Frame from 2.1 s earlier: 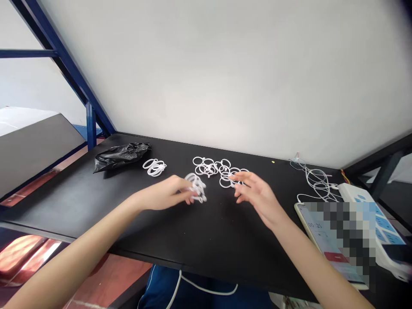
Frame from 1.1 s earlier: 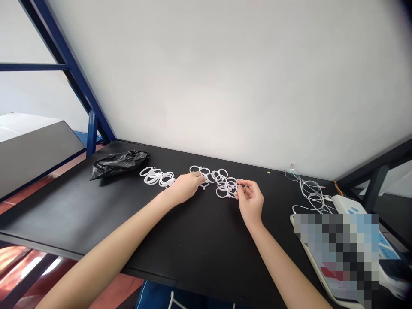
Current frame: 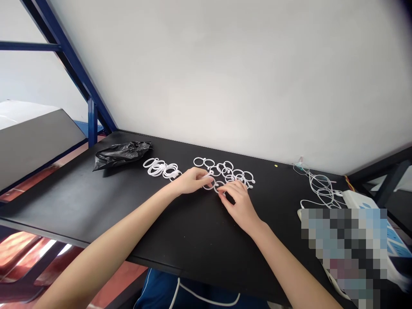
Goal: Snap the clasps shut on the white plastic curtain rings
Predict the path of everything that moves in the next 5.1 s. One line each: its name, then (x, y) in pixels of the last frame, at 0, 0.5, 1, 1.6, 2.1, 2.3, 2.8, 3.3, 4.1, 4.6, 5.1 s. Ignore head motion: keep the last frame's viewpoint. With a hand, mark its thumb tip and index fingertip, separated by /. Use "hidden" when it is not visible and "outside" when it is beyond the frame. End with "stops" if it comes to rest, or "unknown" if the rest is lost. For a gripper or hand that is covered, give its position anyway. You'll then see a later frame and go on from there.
bunch of white curtain rings: (212, 182) (215, 178) (221, 188) (210, 179) (218, 182) (221, 183) (220, 188) (225, 184) (228, 202) stops
left hand: (216, 178)/(209, 185) (218, 173)/(219, 177) (227, 188)/(225, 196) (216, 170)/(220, 177) (217, 168)/(226, 182) (227, 182)/(228, 190) (226, 181)/(228, 188) (234, 199)/(236, 202) (239, 210)/(241, 224) stops
right hand: (222, 192)/(218, 194) (227, 189)/(225, 185) (230, 186)/(228, 185) (225, 195)/(222, 192) (233, 184)/(230, 184) (225, 193)/(224, 194) (227, 193)/(227, 192) (232, 187)/(231, 183) (222, 197)/(213, 188) (223, 195)/(218, 189) (227, 194)/(221, 190)

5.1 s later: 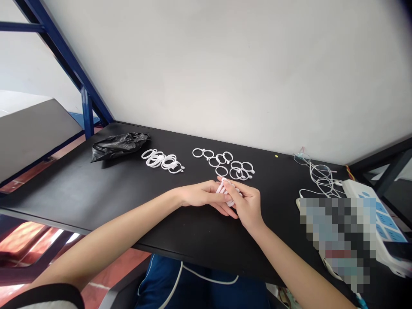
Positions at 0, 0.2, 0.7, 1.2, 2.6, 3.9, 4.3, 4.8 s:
bunch of white curtain rings: (226, 191) (225, 191) (223, 186) (221, 208) (188, 151) (165, 152) stops
left hand: (234, 198)/(238, 209) (235, 197)/(239, 210) (231, 198)/(235, 210) (219, 221)/(219, 233) (189, 153)/(180, 166) (206, 151)/(203, 151) (206, 163)/(207, 165) (215, 164)/(217, 166)
right hand: (225, 182)/(219, 179) (226, 182)/(219, 179) (234, 187)/(217, 172) (225, 232)/(223, 207) (233, 172)/(233, 164) (256, 169)/(256, 169) stops

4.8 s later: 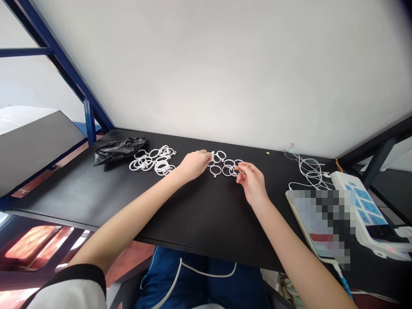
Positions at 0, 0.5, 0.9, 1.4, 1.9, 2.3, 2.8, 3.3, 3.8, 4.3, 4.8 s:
bunch of white curtain rings: (213, 158) (211, 159) (211, 157) (210, 161) (207, 160) (199, 159) (210, 165) (208, 158) (207, 155) (204, 156) (210, 160)
left hand: (206, 161)/(208, 164) (205, 165)/(206, 165) (206, 160)/(206, 163) (208, 167)/(207, 166) (203, 170)/(201, 171) (198, 155)/(194, 160) (210, 154)/(213, 165) (213, 162)/(216, 163) (213, 158)/(216, 159) (206, 148)/(212, 156) (214, 158)/(219, 160)
right hand: (238, 165)/(239, 166) (237, 164)/(238, 166) (212, 179)/(210, 174) (217, 186)/(213, 180) (209, 160)/(209, 159) (201, 168)/(206, 166) (216, 167)/(216, 165) (214, 167)/(218, 157) (207, 169)/(212, 162) (219, 160)/(222, 154) (217, 162)/(218, 164)

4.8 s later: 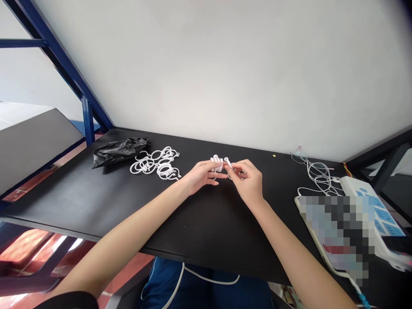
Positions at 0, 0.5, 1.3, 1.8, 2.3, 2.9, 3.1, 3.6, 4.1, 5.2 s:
bunch of white curtain rings: (219, 164) (220, 164) (228, 175) (228, 180) (226, 183) (223, 176) (223, 176) (221, 178) (219, 191) (220, 200)
left hand: (225, 163)/(228, 164) (227, 168)/(230, 168) (237, 190)/(238, 188) (239, 195)/(237, 194) (238, 197)/(237, 197) (236, 187)/(238, 194) (233, 184)/(236, 193) (232, 188)/(235, 195) (220, 206)/(229, 217) (216, 198)/(218, 213)
right hand: (228, 167)/(228, 169) (231, 164)/(233, 160) (226, 166)/(220, 163) (226, 167)/(224, 163) (226, 166)/(215, 166) (226, 170)/(221, 158) (220, 175)/(212, 164) (223, 171)/(212, 164) (227, 211)/(219, 184) (227, 225)/(223, 208)

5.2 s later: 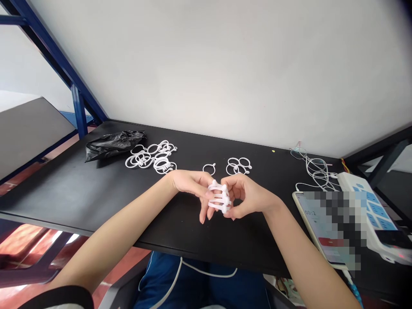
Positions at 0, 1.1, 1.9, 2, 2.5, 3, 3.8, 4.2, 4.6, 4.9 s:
bunch of white curtain rings: (219, 197) (225, 191) (222, 194) (223, 193) (221, 194) (191, 150) (178, 159) stops
bunch of white curtain rings: (238, 166) (238, 166) (238, 166) (238, 166) (238, 166) (238, 166) (238, 166) (232, 169) (223, 173) (222, 169)
left hand: (214, 194)/(216, 209) (232, 174)/(226, 194) (224, 198)/(221, 203) (221, 198)/(221, 204) (214, 201)/(216, 208) (195, 156)/(188, 161) (205, 165)/(205, 159) (205, 165)/(208, 166) (214, 166)/(217, 168) (211, 165)/(215, 166)
right hand: (226, 222)/(222, 204) (230, 183)/(229, 194) (226, 216)/(216, 203) (226, 221)/(215, 205) (245, 165)/(239, 204) (254, 148)/(237, 158) (253, 154)/(253, 158) (226, 171)/(231, 169) (224, 170)/(225, 170) (232, 162)/(235, 163)

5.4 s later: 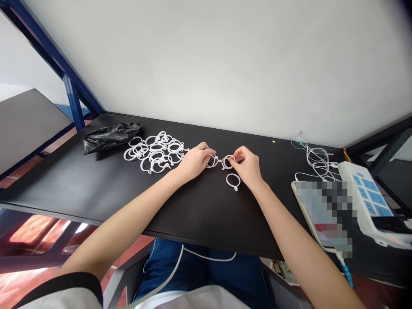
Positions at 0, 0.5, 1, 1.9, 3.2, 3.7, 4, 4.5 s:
left hand: (209, 155)/(216, 155) (210, 160)/(219, 161) (224, 162)/(226, 159) (214, 158)/(221, 158) (218, 162)/(224, 156) (226, 165)/(224, 158) (223, 163)/(225, 157) (222, 158)/(219, 160)
right hand: (231, 159)/(233, 158) (230, 155)/(231, 154) (221, 163)/(225, 160) (227, 157)/(233, 156) (226, 161)/(226, 161) (226, 162)/(227, 160) (227, 159)/(224, 157) (225, 155)/(222, 158)

